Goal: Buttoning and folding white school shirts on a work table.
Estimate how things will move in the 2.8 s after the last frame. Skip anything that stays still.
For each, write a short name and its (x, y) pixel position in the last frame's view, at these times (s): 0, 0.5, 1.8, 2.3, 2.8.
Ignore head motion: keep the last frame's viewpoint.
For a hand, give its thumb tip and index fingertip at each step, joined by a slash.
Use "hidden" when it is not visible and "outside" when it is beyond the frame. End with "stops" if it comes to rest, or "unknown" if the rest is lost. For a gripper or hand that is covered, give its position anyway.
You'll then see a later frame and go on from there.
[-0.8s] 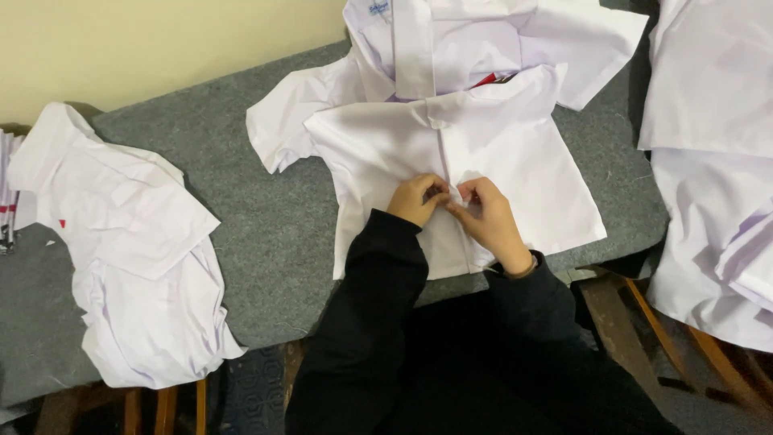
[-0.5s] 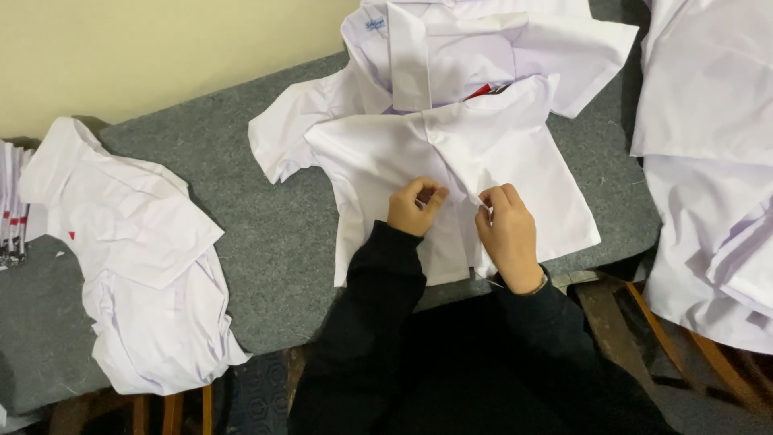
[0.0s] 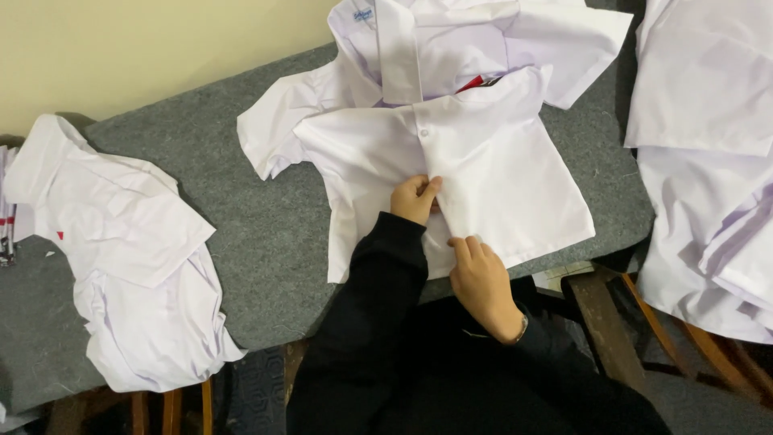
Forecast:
left hand: (445, 178)/(441, 183) (447, 206)/(434, 185) (445, 207)/(427, 183) (445, 205)/(425, 185) (441, 206)/(426, 195)
right hand: (462, 266)/(453, 243) (453, 262)/(455, 247) (451, 205)/(451, 201) (457, 205)/(456, 200) (462, 201)/(456, 199)

